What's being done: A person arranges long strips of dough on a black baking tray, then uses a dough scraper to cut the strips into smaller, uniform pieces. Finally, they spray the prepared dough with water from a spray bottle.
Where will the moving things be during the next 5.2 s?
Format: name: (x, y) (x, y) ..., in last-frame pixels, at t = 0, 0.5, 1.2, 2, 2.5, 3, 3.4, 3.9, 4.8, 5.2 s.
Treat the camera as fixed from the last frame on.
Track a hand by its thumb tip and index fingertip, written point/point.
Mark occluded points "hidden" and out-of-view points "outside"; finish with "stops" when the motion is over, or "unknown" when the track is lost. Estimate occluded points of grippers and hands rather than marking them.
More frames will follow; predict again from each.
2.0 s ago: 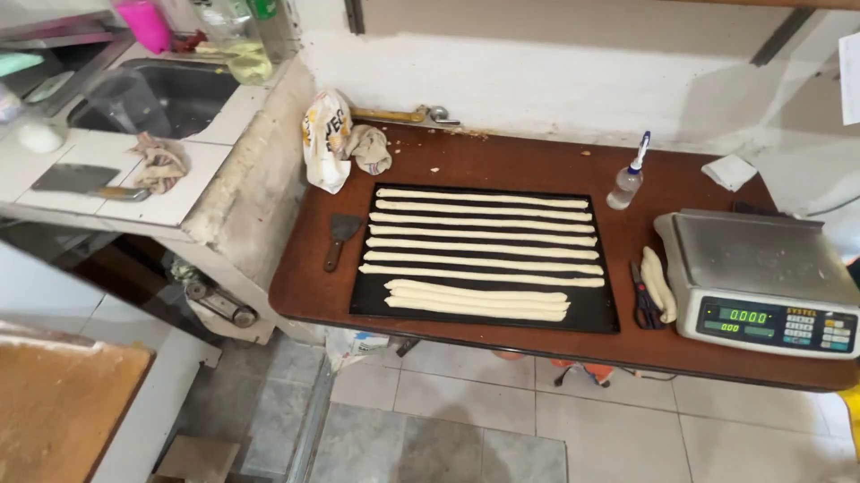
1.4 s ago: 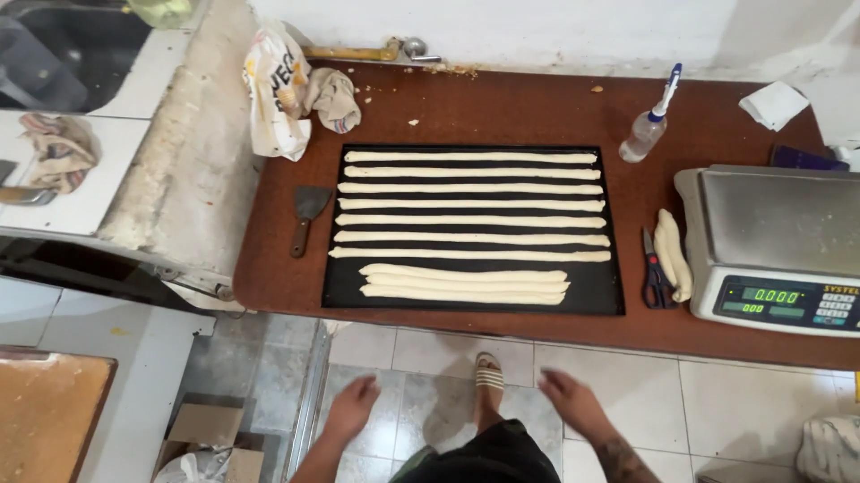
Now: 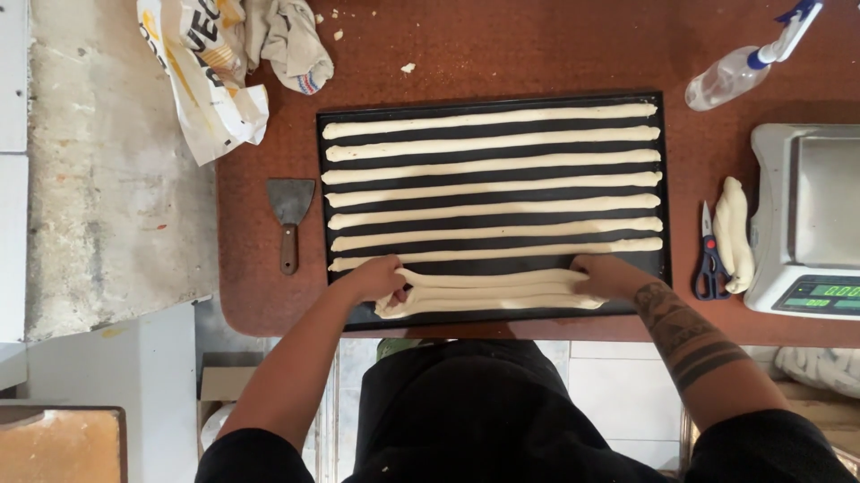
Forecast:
long pale dough strip: (494, 279) (548, 283) (537, 277) (575, 269) (480, 276) (471, 274) (460, 270) (472, 271) (487, 271) (493, 271)
left hand: (404, 285)/(404, 282) (561, 319)/(573, 303) (551, 297)/(552, 283) (494, 291)/(490, 285) (403, 288)/(395, 275) (364, 288)/(363, 273) (343, 287)/(337, 279) (400, 282)/(398, 270) (550, 270)/(548, 265) (617, 302)/(632, 277)
right hand: (573, 290)/(574, 273) (551, 288)/(557, 266) (570, 296)/(560, 265) (656, 279)/(644, 274) (563, 285)/(558, 265) (483, 286)/(473, 269) (457, 277)/(451, 269) (592, 273)/(590, 258) (644, 271)/(645, 256) (663, 267)/(664, 256)

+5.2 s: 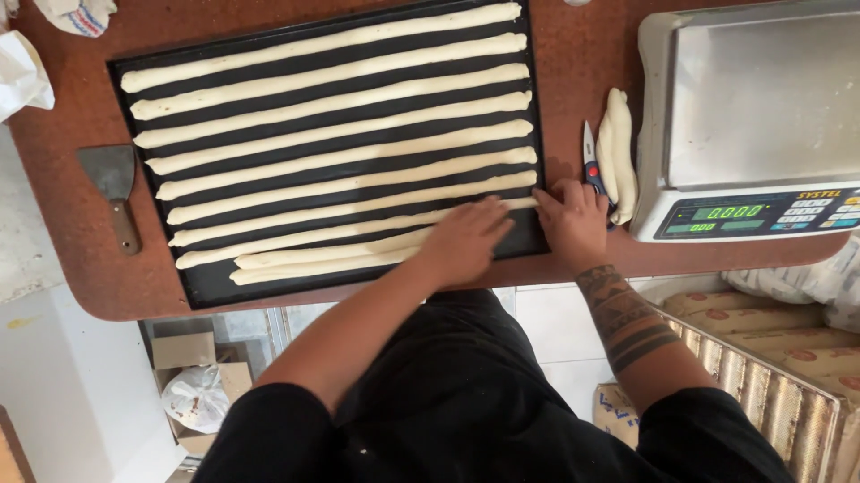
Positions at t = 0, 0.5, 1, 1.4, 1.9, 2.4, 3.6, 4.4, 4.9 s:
long pale dough strip: (355, 250) (355, 250) (355, 250) (355, 250) (355, 250) (355, 250) (355, 250) (372, 247) (379, 246)
left hand: (487, 250)/(502, 221) (515, 265)/(523, 212) (516, 226)/(524, 178) (456, 236)/(450, 194) (381, 256)/(377, 209) (239, 251)/(204, 207) (149, 112)/(154, 102) (261, 271)/(263, 255) (286, 277)/(277, 254)
right hand: (540, 206)/(538, 194) (540, 205)/(543, 190) (543, 187)/(540, 170) (486, 205)/(498, 169) (381, 250)/(389, 198) (304, 233)/(311, 181) (357, 274)/(383, 234) (468, 250)/(483, 227) (459, 253)/(476, 232)

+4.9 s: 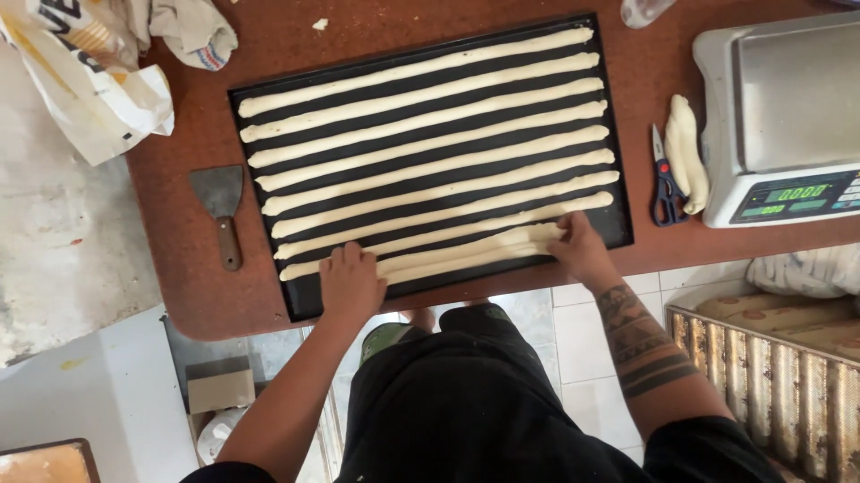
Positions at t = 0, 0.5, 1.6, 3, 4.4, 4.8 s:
long pale dough strip: (465, 250) (456, 251) (372, 291) (458, 180) stops
left hand: (386, 282)/(376, 260) (538, 244)/(537, 228) (382, 285)/(375, 265) (359, 275)/(359, 256) (294, 296)/(289, 290) (295, 304)/(282, 282)
right hand: (548, 249)/(559, 229) (535, 257)/(546, 227) (287, 342)/(287, 330) (525, 243)/(535, 228) (620, 238)/(619, 227) (649, 230)/(639, 215)

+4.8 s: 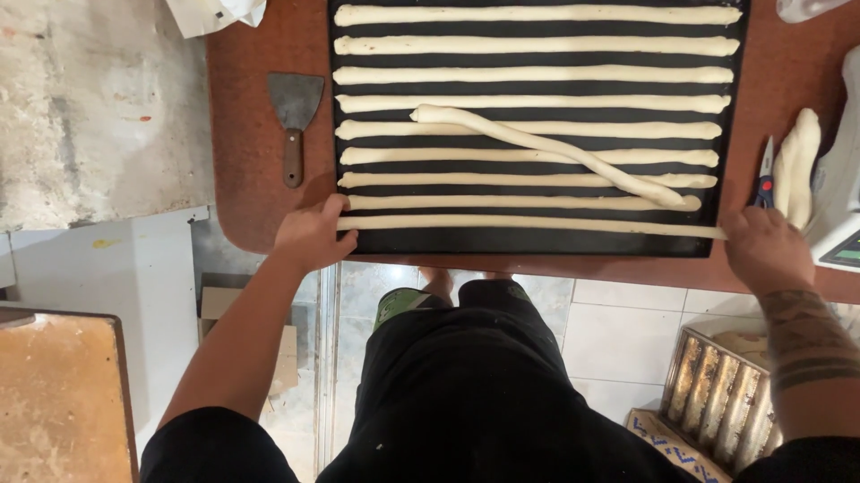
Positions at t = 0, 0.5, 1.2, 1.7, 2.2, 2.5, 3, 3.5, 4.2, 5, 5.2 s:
long pale dough strip: (531, 223) (526, 220) (523, 216) (519, 220) (506, 219) (499, 218) (518, 224) (529, 220) (539, 219) (530, 215) (524, 221)
left hand: (354, 233)/(343, 208) (358, 230)/(357, 214) (346, 226)/(342, 220) (342, 222)/(339, 213) (377, 221)/(371, 204) (566, 236)/(572, 220) (607, 234)/(614, 217) (687, 226)/(689, 220) (676, 239)/(681, 221) (680, 251)/(694, 219) (679, 252)/(687, 223)
right hand: (738, 244)/(730, 226) (593, 236)/(594, 218) (501, 226)/(499, 211) (502, 229)/(500, 210) (667, 249)/(683, 229) (682, 247)/(690, 220) (686, 234)/(692, 218) (698, 233)/(699, 221) (692, 208)/(697, 197) (694, 218)/(702, 201) (691, 218)/(701, 200)

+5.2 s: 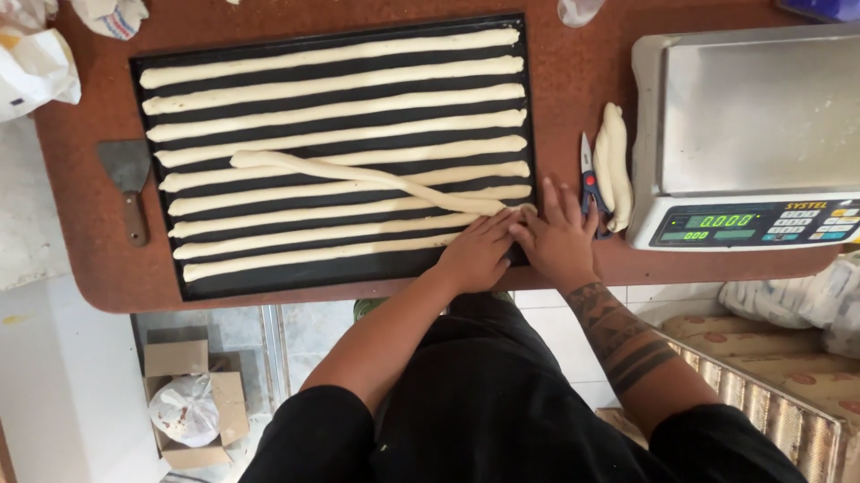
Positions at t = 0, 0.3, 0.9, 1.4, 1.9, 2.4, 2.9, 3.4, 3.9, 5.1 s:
long pale dough strip: (371, 176) (371, 176) (371, 176) (371, 176) (377, 172) (328, 196) (341, 264) (354, 269) (339, 272) (353, 266)
left hand: (511, 258)/(517, 229) (469, 264)/(469, 229) (252, 279)/(226, 242) (235, 283)/(196, 243) (284, 164)/(284, 149) (233, 195)/(238, 170) (183, 286)/(193, 283) (193, 301)/(182, 291) (223, 302)/(213, 299) (203, 288)/(202, 278)
right hand: (515, 224)/(526, 205) (477, 247)/(477, 217) (449, 259)/(459, 216) (442, 227)/(449, 201) (454, 202)/(467, 187) (418, 231)/(431, 204) (483, 257)/(486, 246) (515, 274)/(528, 267) (258, 316)/(252, 283) (329, 274)/(332, 265)

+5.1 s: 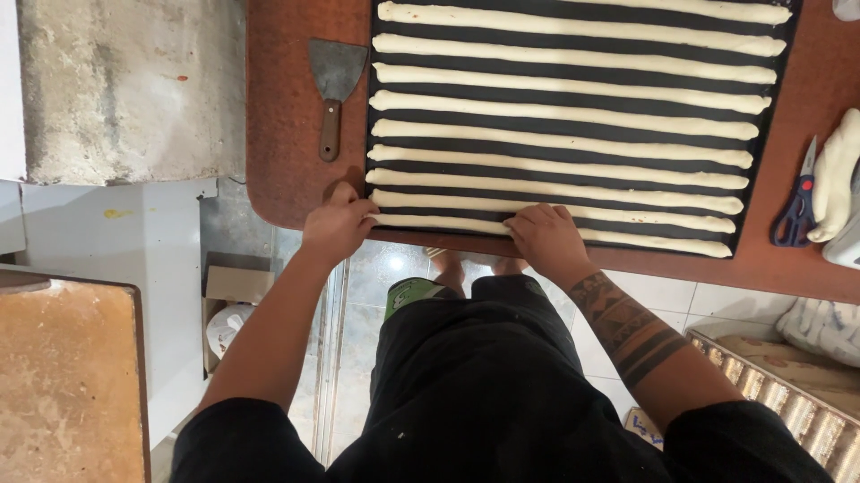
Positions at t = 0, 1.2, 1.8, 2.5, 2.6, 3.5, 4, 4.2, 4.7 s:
long pale dough strip: (548, 231) (546, 230) (544, 230) (547, 233) (543, 233) (562, 235) (568, 237) stops
long pale dough strip: (551, 209) (551, 209) (551, 209) (551, 209) (553, 213) (573, 215) stops
left hand: (372, 224)/(371, 213) (453, 244)/(454, 224) (614, 241)/(611, 234) (688, 245)/(688, 238) (682, 246)/(681, 238) (657, 286)/(696, 254) (559, 279)/(578, 243) (490, 270)/(492, 229) (439, 189)/(404, 147)
right hand: (511, 234)/(513, 226) (615, 257)/(623, 242) (719, 250)/(727, 245) (708, 250)/(718, 245) (709, 247)/(717, 243) (712, 267)/(731, 243) (631, 270)/(649, 232) (610, 253)/(641, 207) (667, 191)/(717, 161)

